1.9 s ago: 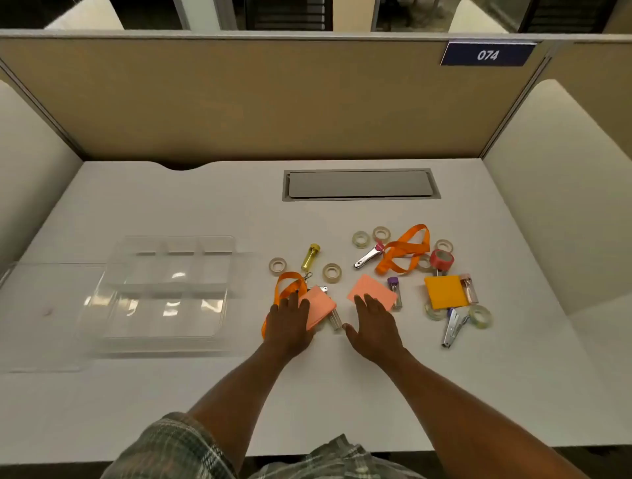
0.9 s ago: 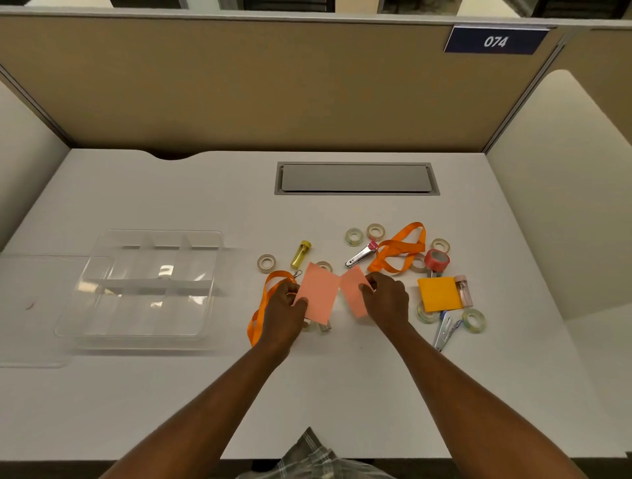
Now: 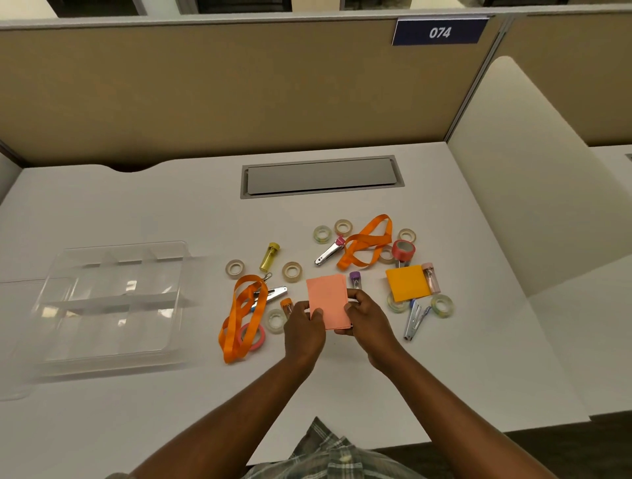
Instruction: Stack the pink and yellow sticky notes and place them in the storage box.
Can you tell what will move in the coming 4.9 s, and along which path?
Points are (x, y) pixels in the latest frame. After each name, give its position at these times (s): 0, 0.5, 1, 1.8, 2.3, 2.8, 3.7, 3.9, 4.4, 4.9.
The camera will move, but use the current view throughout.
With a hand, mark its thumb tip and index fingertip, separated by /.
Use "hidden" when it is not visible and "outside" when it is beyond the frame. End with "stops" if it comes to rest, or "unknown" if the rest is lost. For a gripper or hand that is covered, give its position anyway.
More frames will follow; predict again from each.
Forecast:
pink sticky note pad: (329, 301) (335, 309) (330, 310) (323, 297) (321, 318) (325, 342) (306, 346) (279, 339) (153, 328) (147, 323)
yellow sticky note pad: (408, 282) (408, 282) (399, 265) (375, 278) (351, 316) (341, 315) hidden hidden hidden hidden
left hand: (317, 307)/(309, 302) (324, 316)/(321, 315) (320, 317)/(317, 316) (311, 310)/(312, 305) (305, 324)/(303, 318) (304, 342)/(304, 333) (284, 352)/(288, 349) (255, 344)/(259, 345) (130, 341)/(136, 340) (124, 330)/(130, 330)
right hand: (350, 302)/(344, 291) (378, 302)/(383, 283) (399, 281)/(399, 263) (396, 267)/(398, 264) (345, 289)/(342, 277) (332, 325)/(329, 325) (325, 346)/(325, 341) (298, 337)/(298, 331) (212, 333)/(205, 328) (155, 354)/(160, 329)

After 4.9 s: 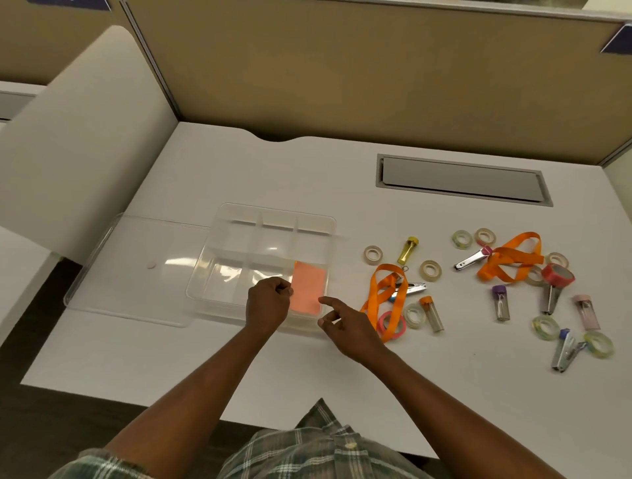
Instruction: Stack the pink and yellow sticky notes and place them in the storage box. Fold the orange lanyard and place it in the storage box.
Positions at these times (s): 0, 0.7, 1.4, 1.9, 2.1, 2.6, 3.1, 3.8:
orange lanyard: (383, 299) (383, 299) (397, 283) (446, 222) (474, 194) (502, 171) (448, 201) (520, 201)
left hand: (286, 290)/(289, 291) (326, 296)/(317, 284) (420, 293)/(402, 282) (500, 158)/(508, 154) (547, 130)/(546, 115) (596, 124)/(603, 101) (458, 136)/(442, 161) (547, 204)/(530, 210)
right hand: (320, 319)/(320, 297) (383, 312)/(391, 295) (427, 257)/(415, 248) (472, 224)/(458, 204) (463, 241)/(446, 226) (439, 228)/(440, 227) (490, 219)/(489, 207) (618, 158)/(589, 164)

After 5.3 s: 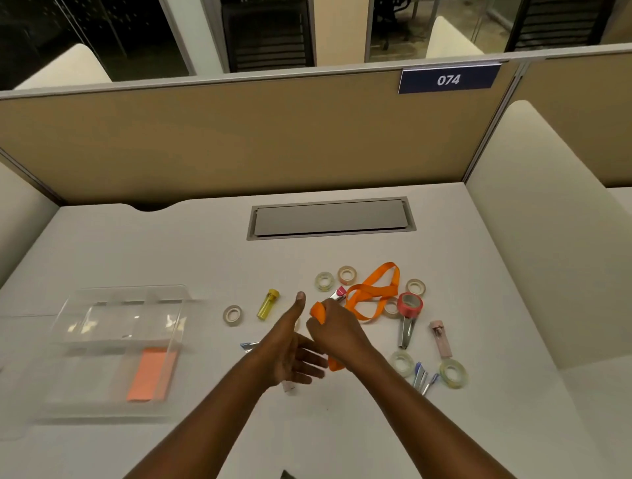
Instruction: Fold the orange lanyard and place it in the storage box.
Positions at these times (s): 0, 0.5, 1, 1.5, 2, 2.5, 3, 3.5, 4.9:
orange lanyard: (322, 326) (283, 342) (273, 333) (245, 236) (165, 200) (93, 260) (101, 222) (59, 197) (116, 210)
orange lanyard: (374, 291) (376, 287) (376, 283) (335, 248) (274, 270) (215, 264) (205, 231) (174, 243) (167, 261)
left hand: (305, 294)/(326, 339) (289, 305)/(303, 314) (296, 303)/(301, 316) (288, 222)/(288, 222) (204, 188)/(208, 209) (130, 260)/(137, 259) (155, 227)/(165, 229) (85, 182)/(136, 201) (131, 226)/(140, 219)
right hand: (306, 319)/(313, 315) (341, 310)/(339, 302) (351, 295)/(346, 294) (311, 187)/(298, 178) (272, 240)/(261, 212) (224, 221)/(210, 194) outside (41, 137)/(47, 109) (214, 283)/(234, 243)

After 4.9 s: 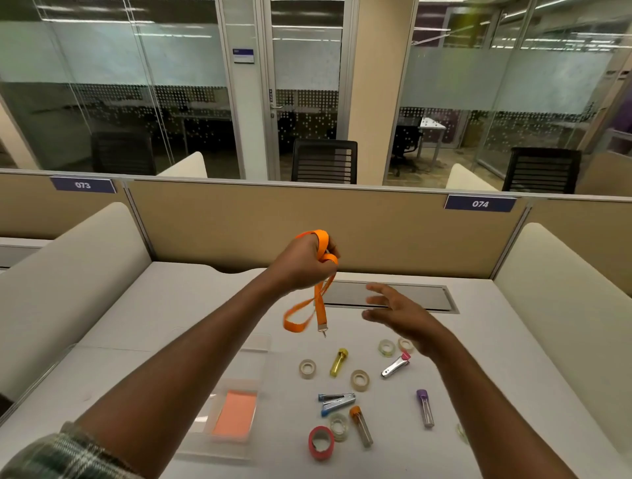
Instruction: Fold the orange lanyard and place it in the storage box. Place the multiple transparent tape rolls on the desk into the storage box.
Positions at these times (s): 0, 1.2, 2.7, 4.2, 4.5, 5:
orange lanyard: (324, 252) (268, 348) (252, 349) (245, 359) stops
orange lanyard: (314, 296) (310, 332) (260, 323) (257, 356) stops
clear tape roll with tan core: (307, 368) (307, 368) (307, 368) (307, 368) (307, 368) (304, 381)
left hand: (331, 262)/(336, 259) (267, 346)/(249, 345) (235, 313)/(243, 314) (292, 346)/(285, 342) (316, 387)/(316, 371) (299, 408)/(307, 391)
right hand: (361, 311)/(364, 288) (311, 327)/(325, 325) (242, 320)/(248, 317) (322, 338)/(317, 342) (359, 381)/(354, 360) (374, 393)/(358, 375)

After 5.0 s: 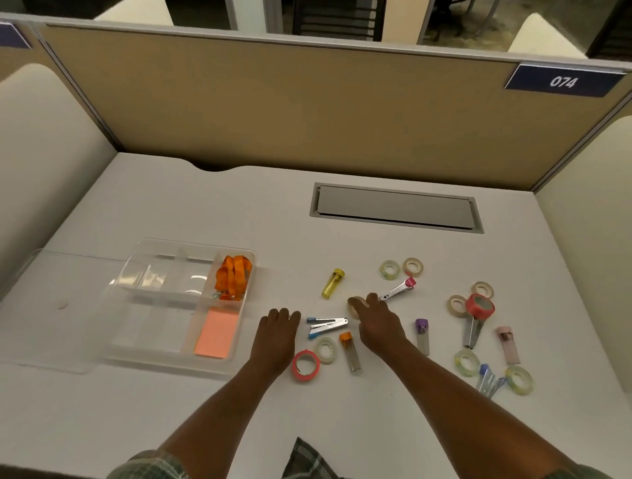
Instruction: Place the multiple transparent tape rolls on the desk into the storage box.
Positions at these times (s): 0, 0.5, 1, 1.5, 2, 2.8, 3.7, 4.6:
clear tape roll with tan core: (292, 304) (286, 320) (198, 308) (166, 321) (166, 328) (166, 340) stops
clear tape roll with tan core: (354, 306) (357, 299) (238, 295) (172, 323) (177, 324) (185, 326) stops
clear greenish tape roll: (390, 269) (390, 269) (390, 269) (390, 269) (390, 269) (390, 269) hidden (357, 300)
clear greenish tape roll: (467, 362) (467, 362) (467, 362) (467, 362) (467, 362) (467, 362) hidden (409, 341)
left hand: (284, 332)/(295, 314) (284, 326)/(284, 307) (185, 300)/(200, 305) (165, 339)/(154, 307) (193, 331)/(189, 305) (351, 334)/(354, 309) (397, 286)/(398, 271) (348, 309)/(349, 302)
right hand: (369, 321)/(353, 300) (349, 300)/(355, 288) (238, 285)/(223, 293) (168, 333)/(161, 305) (190, 324)/(190, 298) (371, 337)/(373, 315) (475, 376)/(470, 362) (402, 344)/(415, 325)

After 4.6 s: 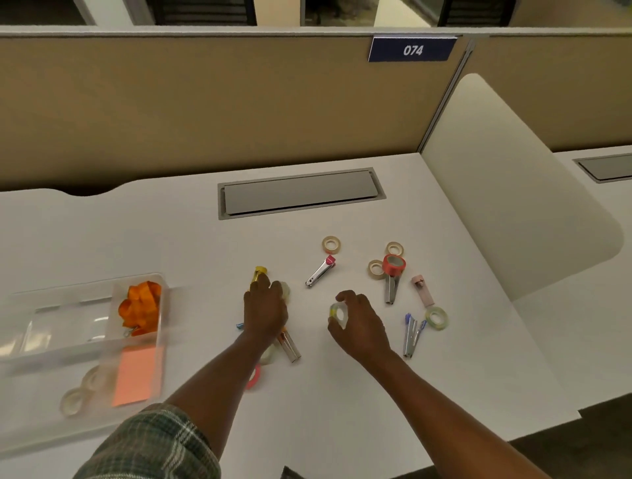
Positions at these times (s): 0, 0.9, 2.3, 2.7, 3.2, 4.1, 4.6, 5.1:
clear greenish tape roll: (283, 291) (81, 374) (63, 393) (63, 393) (63, 393) (63, 393) (63, 393) hidden
clear greenish tape roll: (338, 315) (112, 358) (85, 367) (85, 367) (85, 367) (85, 367) (85, 367) hidden
clear tape roll: (266, 354) (266, 354) (266, 354) (271, 347) (278, 340) (231, 326) (116, 364) (39, 408)
clear greenish tape roll: (436, 317) (436, 317) (436, 317) (436, 317) (403, 314) (338, 307) (170, 337) (62, 388)
left hand: (274, 304)/(275, 296) (84, 382)/(62, 366) (262, 355)/(255, 330) (280, 357)/(273, 332) (278, 348)/(278, 322) (243, 321)/(231, 318) (133, 355)/(119, 365) (48, 409)/(40, 409)
right hand: (330, 321)/(338, 299) (83, 376)/(92, 345) (275, 327)/(276, 309) (350, 324)/(351, 308) (424, 326)/(432, 302) (332, 304)/(332, 304) (154, 337)/(165, 348) (53, 392)/(55, 387)

